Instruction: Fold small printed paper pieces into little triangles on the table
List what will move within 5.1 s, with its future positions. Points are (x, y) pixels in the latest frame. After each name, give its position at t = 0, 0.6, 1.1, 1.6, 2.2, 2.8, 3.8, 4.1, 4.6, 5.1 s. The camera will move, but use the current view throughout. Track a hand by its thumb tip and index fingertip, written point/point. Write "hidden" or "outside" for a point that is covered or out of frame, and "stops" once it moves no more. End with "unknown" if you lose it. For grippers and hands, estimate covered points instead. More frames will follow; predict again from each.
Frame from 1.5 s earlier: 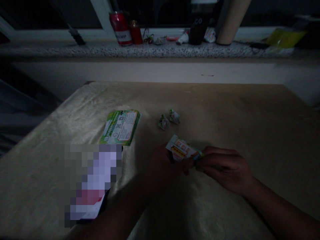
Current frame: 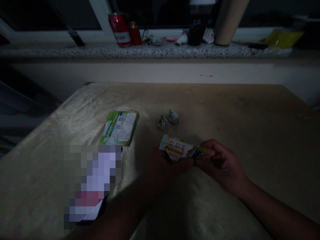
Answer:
printed paper piece: (183, 149) (189, 152) (189, 152) (189, 151) (190, 164) (192, 171) (194, 200) (193, 201) (193, 191) (194, 192)
left hand: (192, 161)/(188, 158) (202, 166)/(194, 171) (200, 165)/(192, 165) (197, 164)/(191, 159) (189, 154)/(186, 159) (195, 165)/(191, 175) (204, 196)/(195, 196) (207, 202)/(200, 199) (202, 187)/(196, 188) (203, 186)/(195, 192)
right hand: (195, 163)/(201, 156) (203, 162)/(208, 179) (198, 167)/(202, 180) (202, 165)/(202, 185) (206, 168)/(198, 167) (201, 163)/(200, 166) (209, 200)/(216, 207) (204, 203)/(211, 209) (199, 189)/(218, 194) (202, 187)/(216, 194)

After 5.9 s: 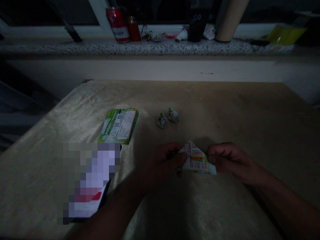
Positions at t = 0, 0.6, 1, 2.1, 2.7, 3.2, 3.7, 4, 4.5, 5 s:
printed paper piece: (195, 159) (189, 154) (188, 153) (186, 149) (186, 149) (187, 149) stops
left hand: (191, 155)/(193, 156) (184, 151)/(183, 144) (180, 167)/(176, 156) (179, 154)/(181, 147) (179, 152)/(179, 145) (177, 153)/(182, 146) (177, 154)/(182, 150) stops
right hand: (206, 158)/(213, 169) (197, 166)/(196, 158) (198, 163)/(197, 158) (195, 153)/(194, 155) (194, 151)/(193, 153) (194, 150)/(195, 154) (194, 150)/(194, 153) (194, 149)/(193, 153) (190, 151)/(192, 150) (191, 151)/(191, 147)

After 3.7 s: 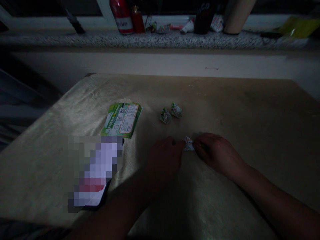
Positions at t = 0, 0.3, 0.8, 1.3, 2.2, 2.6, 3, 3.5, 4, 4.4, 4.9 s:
left hand: (179, 150)/(184, 146) (179, 150)/(184, 146) (179, 150)/(184, 147) (179, 150)/(184, 146) (180, 149)/(184, 146) (186, 149)/(182, 138) (182, 149)/(180, 138) (174, 150)/(175, 141) (172, 149)/(172, 150) (171, 151)/(173, 153) (191, 166)/(193, 151)
right hand: (196, 146)/(196, 149) (196, 146)/(195, 149) (192, 147)/(194, 146) (193, 147)/(193, 143) (195, 147)/(202, 153) (193, 148)/(198, 152) (193, 148)/(197, 151) (193, 148)/(198, 152) (194, 148)/(198, 152) (194, 148)/(197, 152) (196, 147)/(200, 154)

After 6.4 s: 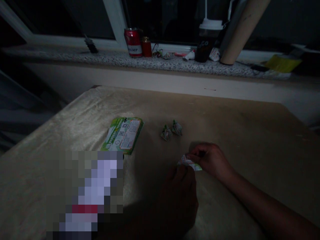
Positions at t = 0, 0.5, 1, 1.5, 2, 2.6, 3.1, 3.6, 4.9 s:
printed paper piece: (189, 163) (187, 162) (187, 163) (187, 161) (187, 164) (191, 167) (192, 174) (187, 172) (186, 170)
left hand: (194, 190)/(194, 179) (196, 190)/(196, 173) (195, 189)/(196, 174) (197, 189)/(197, 173) (178, 170)/(179, 166) (179, 172)/(184, 171) (182, 176)/(186, 179) (180, 175)/(184, 171) (178, 171)/(179, 174)
right hand: (186, 155)/(193, 160) (191, 162)/(199, 165) (193, 161)/(197, 165) (198, 166)/(195, 161) (196, 167)/(192, 163) (195, 166)/(192, 163) (204, 178)/(198, 185) (193, 180)/(191, 185) (193, 183)/(180, 179)

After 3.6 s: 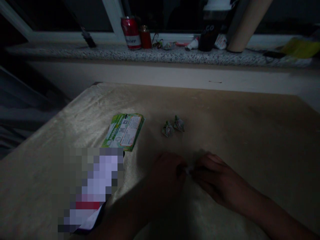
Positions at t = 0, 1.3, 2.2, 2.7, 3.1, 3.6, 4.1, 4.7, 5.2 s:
printed paper piece: (189, 169) (188, 168) (193, 170) (205, 164) (203, 162) (197, 175) (195, 188) (201, 201) (199, 194)
left hand: (182, 172)/(187, 169) (180, 168)/(181, 172) (184, 172)/(182, 172) (193, 176)/(193, 175) (192, 175)/(191, 180) (196, 172)/(196, 174) (198, 177)/(197, 175) (195, 178)/(197, 182) (192, 174)/(197, 177)
right hand: (196, 179)/(194, 183) (195, 181)/(182, 177) (197, 176)/(191, 165) (202, 171)/(203, 146) (199, 171)/(202, 173) (193, 186)/(197, 185) (197, 183)/(200, 197) (198, 184)/(210, 208) (200, 177)/(207, 200)

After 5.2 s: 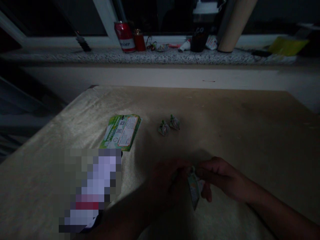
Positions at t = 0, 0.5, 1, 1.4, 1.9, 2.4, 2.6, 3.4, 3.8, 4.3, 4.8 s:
printed paper piece: (194, 187) (197, 186) (192, 190) (192, 190) (193, 188) (194, 193) (195, 192) (190, 186) (196, 164) (195, 160) (194, 160)
left hand: (188, 169)/(193, 172) (194, 167)/(189, 166) (196, 168)/(193, 167) (198, 172)/(196, 172) (198, 175)/(198, 178) (197, 179)/(195, 186) (198, 179)/(199, 186) (194, 171)/(193, 175) (190, 159)/(191, 171) (186, 157)/(186, 164) (186, 160)/(186, 159)
right hand: (194, 171)/(202, 193) (198, 172)/(200, 182) (198, 169)/(202, 188) (197, 174)/(200, 189) (200, 176)/(211, 184) (197, 176)/(214, 186) (197, 173)/(212, 185) (196, 173)/(203, 181) (206, 159)/(207, 163) (207, 159)/(206, 162) (205, 162)/(204, 166)

